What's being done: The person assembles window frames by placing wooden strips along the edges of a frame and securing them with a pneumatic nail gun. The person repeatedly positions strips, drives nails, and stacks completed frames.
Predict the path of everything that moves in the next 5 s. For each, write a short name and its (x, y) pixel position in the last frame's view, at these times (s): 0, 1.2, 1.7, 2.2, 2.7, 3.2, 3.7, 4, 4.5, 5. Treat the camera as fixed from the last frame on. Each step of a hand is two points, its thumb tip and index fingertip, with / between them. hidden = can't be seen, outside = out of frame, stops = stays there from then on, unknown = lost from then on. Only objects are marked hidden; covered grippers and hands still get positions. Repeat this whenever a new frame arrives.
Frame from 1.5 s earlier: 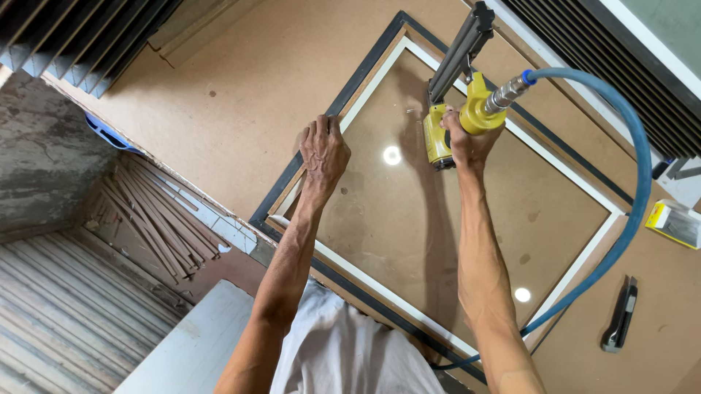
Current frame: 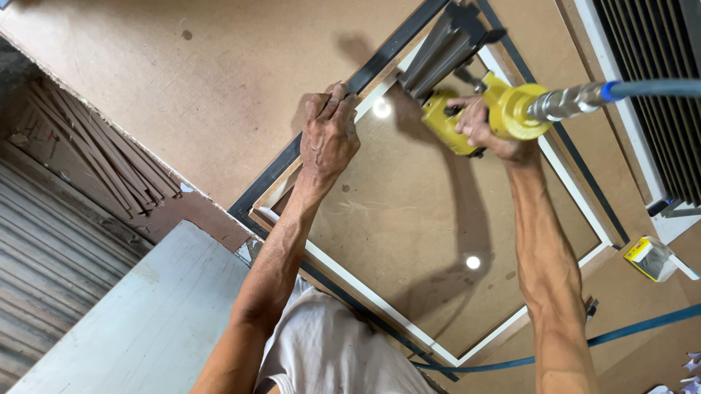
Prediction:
yellow pneumatic nail gun: (471, 98) (388, 186) (341, 211) (361, 213) (529, 375) outside outside outside outside hidden
black glazed frame with white border: (427, 186) (427, 186) (427, 186) (427, 186) (427, 186) (427, 186) (416, 193) (422, 190) (395, 110) hidden
left hand: (348, 112)/(352, 97) (310, 156)/(314, 139) (296, 169)/(292, 159) (291, 171)/(289, 160) (280, 148)/(269, 149) (440, 110)/(453, 85) (552, 140)/(514, 105) (589, 106)/(528, 76) outside unknown
right hand: (473, 122)/(476, 125) (399, 196)/(407, 200) (365, 209)/(372, 217) (379, 220)/(385, 227) (529, 382)/(528, 381) outside (365, 318)/(362, 313) (384, 332)/(392, 318) (433, 294)/(457, 257) outside

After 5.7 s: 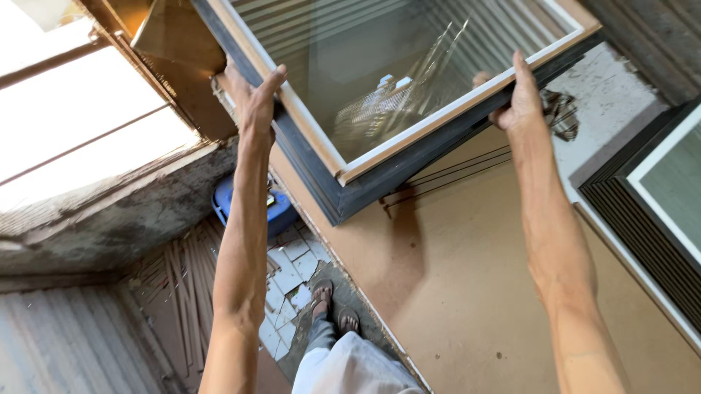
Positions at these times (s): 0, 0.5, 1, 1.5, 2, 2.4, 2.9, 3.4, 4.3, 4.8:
black glazed frame with white border: (394, 55) (416, 109) hidden hidden hidden hidden hidden hidden hidden hidden
bundle of wooden strips: (192, 295) (192, 295) (192, 295) (192, 295) (192, 295) (219, 314) (216, 311) (231, 324) (241, 367) (322, 376)
left hand: (286, 67)/(231, 48) (237, 155)/(200, 142) (251, 393)/outside (215, 377)/(206, 382) (193, 333)/(155, 342) (208, 320)/(201, 329) (222, 316)/(211, 326) (246, 338)/(245, 337) (250, 352)/(244, 355) outside
right hand: (522, 50)/(501, 66) (466, 144)/(473, 133) (273, 301)/(275, 291) (235, 340)/(235, 337) (224, 336)/(231, 319) (225, 331)/(234, 322) (212, 329)/(213, 330) (243, 340)/(248, 338) (254, 384)/(246, 359) outside

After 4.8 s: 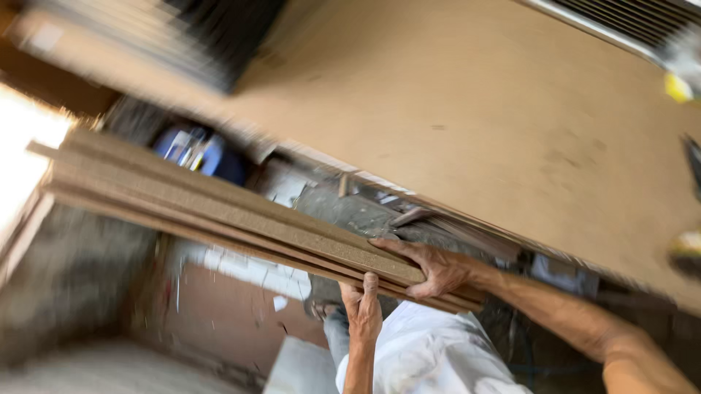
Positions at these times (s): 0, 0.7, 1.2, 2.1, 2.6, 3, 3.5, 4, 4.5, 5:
yellow pneumatic nail gun: (687, 252) (687, 252) (687, 252) (687, 252) (687, 252) (687, 252) (687, 252) (687, 252) (687, 252) outside
black glazed frame with white border: hidden outside outside outside outside outside (521, 112) (520, 135) (527, 119) (527, 119)
bundle of wooden strips: (263, 219) (657, 10) (603, 1) outside stops
left hand: (372, 274)/(359, 254) (593, 68)/(584, 73) (530, 66)/(548, 26) (504, 33)/(506, 12) outside outside (346, 124)/(337, 137) (344, 154)/(327, 144) (469, 75)/(469, 66) (535, 38)/(545, 28)
right hand: (409, 292)/(373, 239) (623, 111)/(608, 45) (614, 189)/(606, 184) (695, 45)/(682, 55) outside/(700, 6) (699, 3)/(697, 20) (616, 250)/(605, 258) (600, 265)/(619, 262) (677, 306)/(678, 314) outside

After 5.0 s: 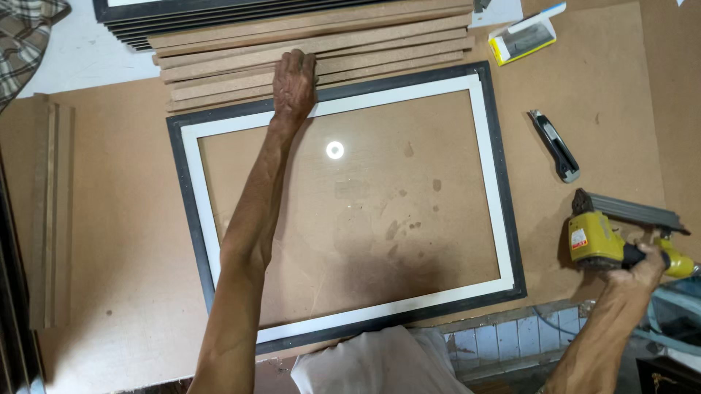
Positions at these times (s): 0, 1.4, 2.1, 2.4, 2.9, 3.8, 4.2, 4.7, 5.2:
yellow pneumatic nail gun: (622, 239) (582, 222) (596, 206) (524, 156) (466, 124) (462, 117) (389, 128) (355, 124) (378, 151)
long wooden strip: (318, 85) (332, 102) (323, 116) (325, 120) (321, 126) (320, 130) (330, 121) (325, 120) (321, 115)
left hand: (311, 63)/(313, 47) (324, 104)/(321, 93) (357, 105)/(360, 105) (362, 112)/(366, 108) (362, 114)/(367, 111) (361, 116)/(367, 114) (358, 110)/(361, 105) (347, 105)/(357, 96) (340, 103)/(350, 96)
right hand: (645, 229)/(646, 215) (599, 215)/(637, 203) (602, 211)/(630, 202) (543, 176)/(557, 168) (492, 146)/(498, 141) (492, 138)/(497, 140) (421, 149)/(428, 139) (410, 143)/(413, 137) (418, 165)/(422, 156)

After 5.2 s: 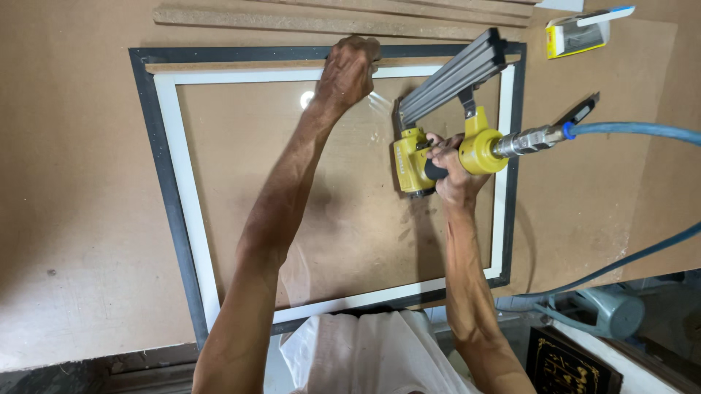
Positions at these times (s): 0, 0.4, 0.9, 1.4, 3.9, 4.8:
yellow pneumatic nail gun: (447, 140) (413, 140) (309, 110) (320, 123) (567, 186) (580, 160)
long wooden strip: (329, 65) (352, 61) (342, 63) (347, 70) (365, 41) (365, 41)
short wooden strip: hidden hidden hidden hidden (14, 159) (200, 169)
left hand: (362, 57)/(374, 51) (338, 52)/(357, 48) (249, 63)/(263, 64) (260, 65)/(267, 58) outside (201, 183)/(191, 174)
right hand: (445, 152)/(454, 144) (407, 152)/(421, 141) (311, 120)/(323, 107) (322, 138)/(331, 128) (585, 169)/(612, 161) (585, 173)/(600, 165)

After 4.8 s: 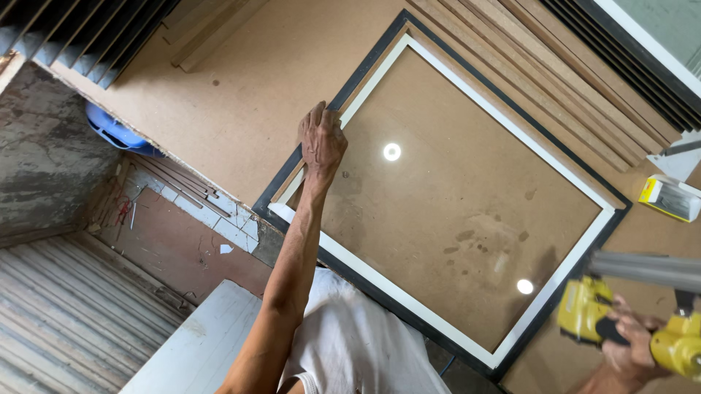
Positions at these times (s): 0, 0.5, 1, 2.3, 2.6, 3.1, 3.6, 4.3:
yellow pneumatic nail gun: (630, 309) (470, 79) (445, 65) (407, 114) (405, 124) (351, 182) (355, 182) (549, 322)
short wooden strip: (342, 113) (347, 124) (351, 126) (352, 137) (355, 131) (350, 120) (350, 120) (343, 106)
left hand: (334, 121)/(334, 111) (339, 132)/(338, 127) (341, 137)/(338, 127) (342, 139)/(342, 128) (344, 134)/(341, 122) (301, 187)/(298, 178) (300, 187)/(299, 175) (287, 170)/(280, 171)
right hand: (629, 323)/(647, 322) (470, 106)/(477, 95) (449, 91)/(457, 91) (415, 144)/(424, 144) (414, 154)/(422, 155) (363, 202)/(368, 205) (369, 206)/(375, 207) (554, 341)/(556, 339)

